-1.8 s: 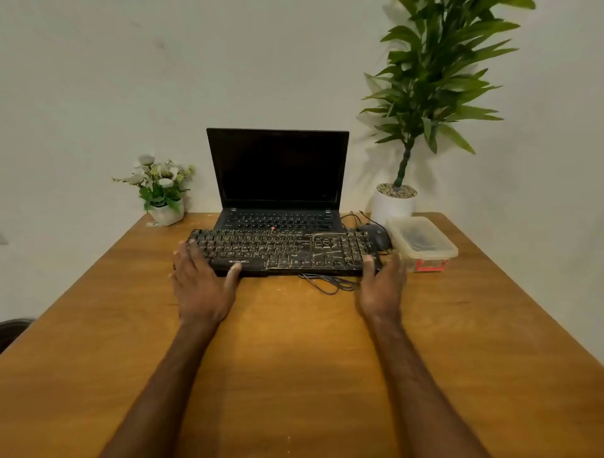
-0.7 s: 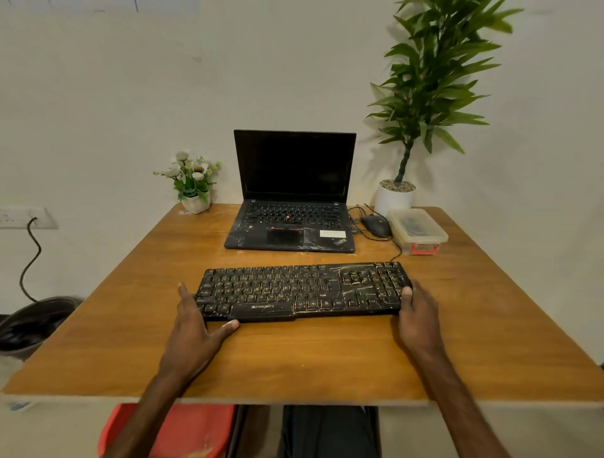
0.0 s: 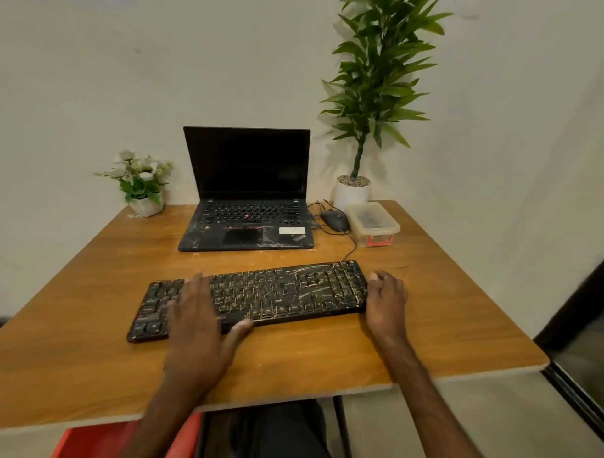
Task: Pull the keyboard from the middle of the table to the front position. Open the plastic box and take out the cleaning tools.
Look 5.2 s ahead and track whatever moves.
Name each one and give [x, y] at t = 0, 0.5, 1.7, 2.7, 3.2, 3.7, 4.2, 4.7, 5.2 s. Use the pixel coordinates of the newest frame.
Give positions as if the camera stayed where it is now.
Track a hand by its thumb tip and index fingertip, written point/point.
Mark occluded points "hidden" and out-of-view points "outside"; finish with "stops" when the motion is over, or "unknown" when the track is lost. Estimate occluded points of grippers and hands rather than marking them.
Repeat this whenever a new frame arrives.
black wired keyboard: [255, 297] [255, 297] [255, 297] [255, 297] [216, 310] [221, 313] stops
clear plastic box with red latches: [372, 227] [372, 227] [388, 266] [394, 278] [395, 277] [395, 277] [395, 277] [393, 278] [392, 289]
clear plastic lid: [373, 217] [373, 217] [388, 256] [395, 268] [396, 268] [396, 268] [396, 268] [395, 270] [393, 281]
left hand: [250, 318]/[206, 272] [369, 261]/[358, 230] [373, 292]/[349, 271] [356, 349]/[354, 266] [329, 329]/[332, 255] [335, 343]/[340, 262] [334, 348]/[334, 267] [354, 343]/[345, 259] [389, 323]/[359, 274]
right hand: [375, 276]/[376, 272] [411, 233]/[424, 226] [399, 288]/[394, 268] [392, 297]/[390, 286] [324, 325]/[330, 284] [324, 282]/[319, 271] [339, 262]/[333, 247] [364, 284]/[381, 261] [379, 331]/[381, 300]

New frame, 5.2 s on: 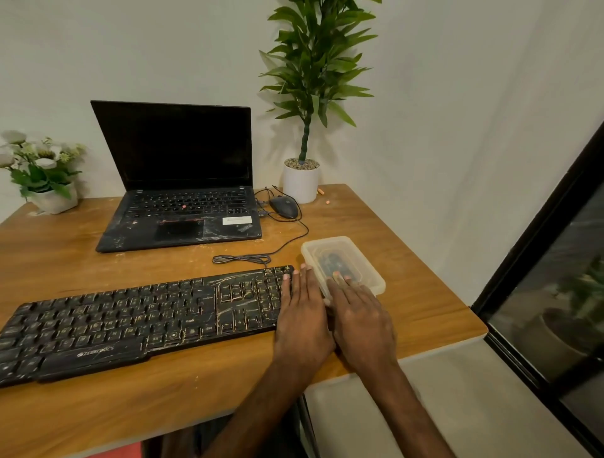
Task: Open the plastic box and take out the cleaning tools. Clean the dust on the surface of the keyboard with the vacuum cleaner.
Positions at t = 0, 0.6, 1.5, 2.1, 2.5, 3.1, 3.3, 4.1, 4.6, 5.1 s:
clear plastic box with red latches: [342, 274] [342, 282] [341, 280] [332, 274] [331, 282] stops
clear plastic lid: [343, 265] [347, 269] [384, 276] stops
black handheld cleaning brush: hidden hidden [336, 279] [328, 267] [284, 272] [240, 322] [249, 318] [258, 314] [261, 313] [309, 294]
left hand: [341, 309]/[307, 261] [342, 305]/[320, 265] [355, 308]/[309, 260] [336, 334]/[319, 284] [277, 315]/[243, 267] [258, 338]/[236, 298] [262, 343]/[242, 292] [258, 347]/[246, 288] [268, 356]/[241, 283] [262, 338]/[253, 250]
right hand: [331, 318]/[332, 286] [341, 292]/[344, 275] [401, 279]/[416, 268] [324, 269]/[342, 245] [286, 280]/[303, 249] [244, 317]/[251, 295] [246, 317]/[257, 287] [251, 323]/[272, 280] [254, 320]/[277, 279] [297, 299]/[330, 266]

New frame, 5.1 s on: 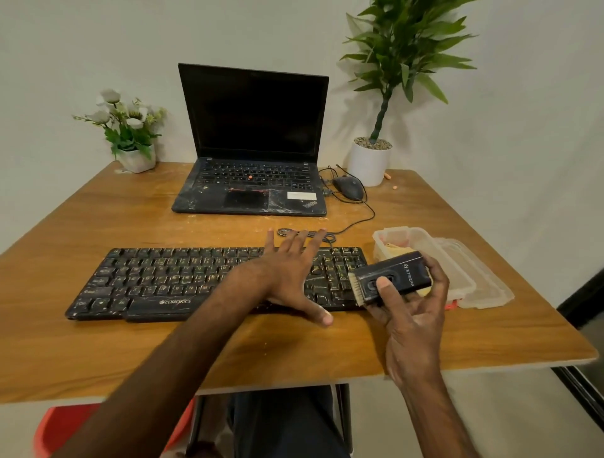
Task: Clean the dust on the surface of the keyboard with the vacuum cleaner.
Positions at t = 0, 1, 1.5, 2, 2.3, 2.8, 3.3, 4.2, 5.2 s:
black wired keyboard: [222, 281] [177, 298] [179, 300] [179, 300] [180, 304] [176, 304] [181, 306] [181, 306] [188, 302]
black handheld cleaning brush: [391, 279] [381, 287] [374, 321] [379, 316] [378, 303] [369, 311] [349, 297] [342, 281] [338, 265]
left hand: [329, 318]/[325, 226] [316, 339]/[293, 242] [316, 341]/[292, 242] [314, 344]/[293, 243] [328, 338]/[299, 241] [323, 351]/[297, 251] [324, 347]/[299, 252] [324, 344]/[298, 253] [320, 344]/[299, 255]
right hand: [379, 282]/[417, 252] [366, 293]/[408, 258] [362, 342]/[377, 298] [363, 338]/[383, 296] [363, 324]/[383, 283] [359, 336]/[368, 285] [345, 315]/[339, 267] [337, 299]/[332, 252] [332, 281]/[329, 238]

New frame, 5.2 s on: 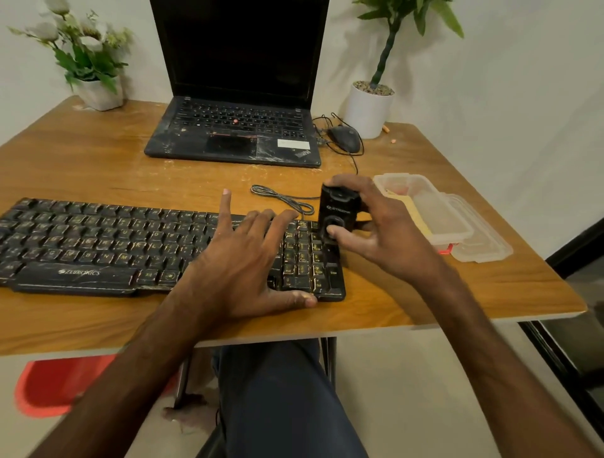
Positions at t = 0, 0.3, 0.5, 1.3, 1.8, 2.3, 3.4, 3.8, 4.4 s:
black handheld cleaning brush: [338, 212] [344, 233] [339, 212] [339, 237] [345, 239] [341, 255] [331, 198] [319, 203] [299, 201]
right hand: [329, 231]/[329, 183] [336, 254]/[339, 201] [331, 230]/[334, 179] [331, 258]/[337, 204] [335, 259]/[342, 205] [333, 277]/[340, 220] [322, 215]/[327, 167] [310, 220]/[312, 170] [292, 220]/[289, 172]

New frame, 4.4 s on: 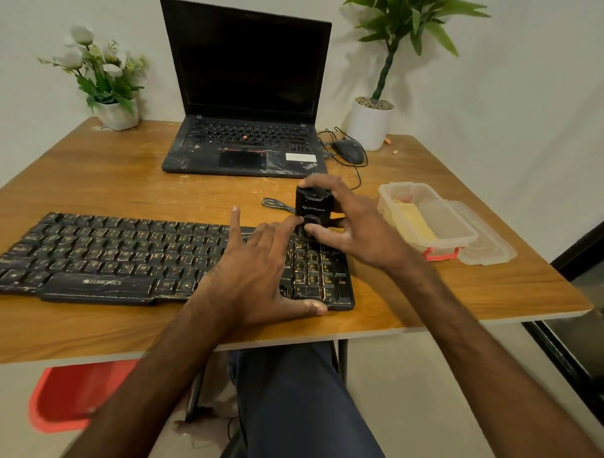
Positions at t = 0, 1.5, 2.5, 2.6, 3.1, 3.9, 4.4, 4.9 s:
black handheld cleaning brush: [314, 210] [314, 218] [323, 205] [318, 209] [341, 208] [337, 239] [333, 236] [334, 260]
left hand: [326, 306]/[299, 211] [327, 305]/[290, 233] [329, 306]/[291, 237] stops
right hand: [308, 228]/[305, 184] [310, 233]/[299, 191] [316, 221]/[312, 175] [311, 226]/[308, 180] [331, 222]/[333, 178] [331, 256]/[331, 208] [328, 254]/[322, 208] [330, 276]/[321, 228]

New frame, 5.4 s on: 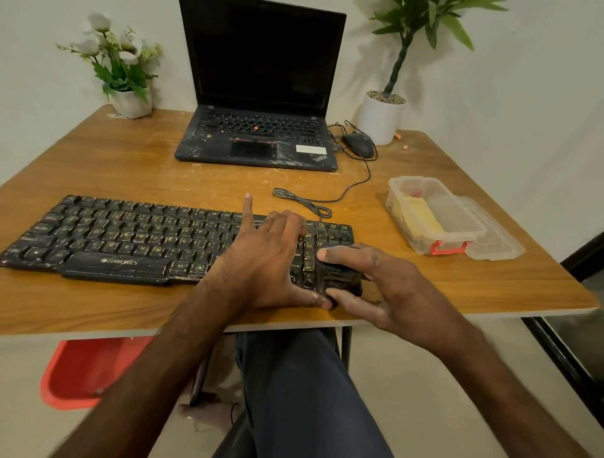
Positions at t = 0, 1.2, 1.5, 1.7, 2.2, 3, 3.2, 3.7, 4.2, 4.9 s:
black handheld cleaning brush: [338, 275] [355, 278] [330, 278] [362, 263] [344, 241] [352, 247] [319, 249] [330, 248] [378, 247] [339, 224]
left hand: [334, 300]/[304, 226] [306, 307]/[286, 220] [304, 309]/[286, 221] [305, 308]/[286, 219] [305, 308]/[286, 219] [305, 309]/[286, 220] [305, 308]/[285, 216] [304, 308]/[285, 218] stops
right hand: [335, 294]/[324, 247] [353, 297]/[344, 249] [325, 299]/[320, 249] [350, 290]/[365, 234] [333, 262]/[339, 211] [342, 267]/[343, 215] [308, 267]/[307, 214] [319, 268]/[320, 216] [367, 268]/[379, 217] [331, 242]/[330, 195]

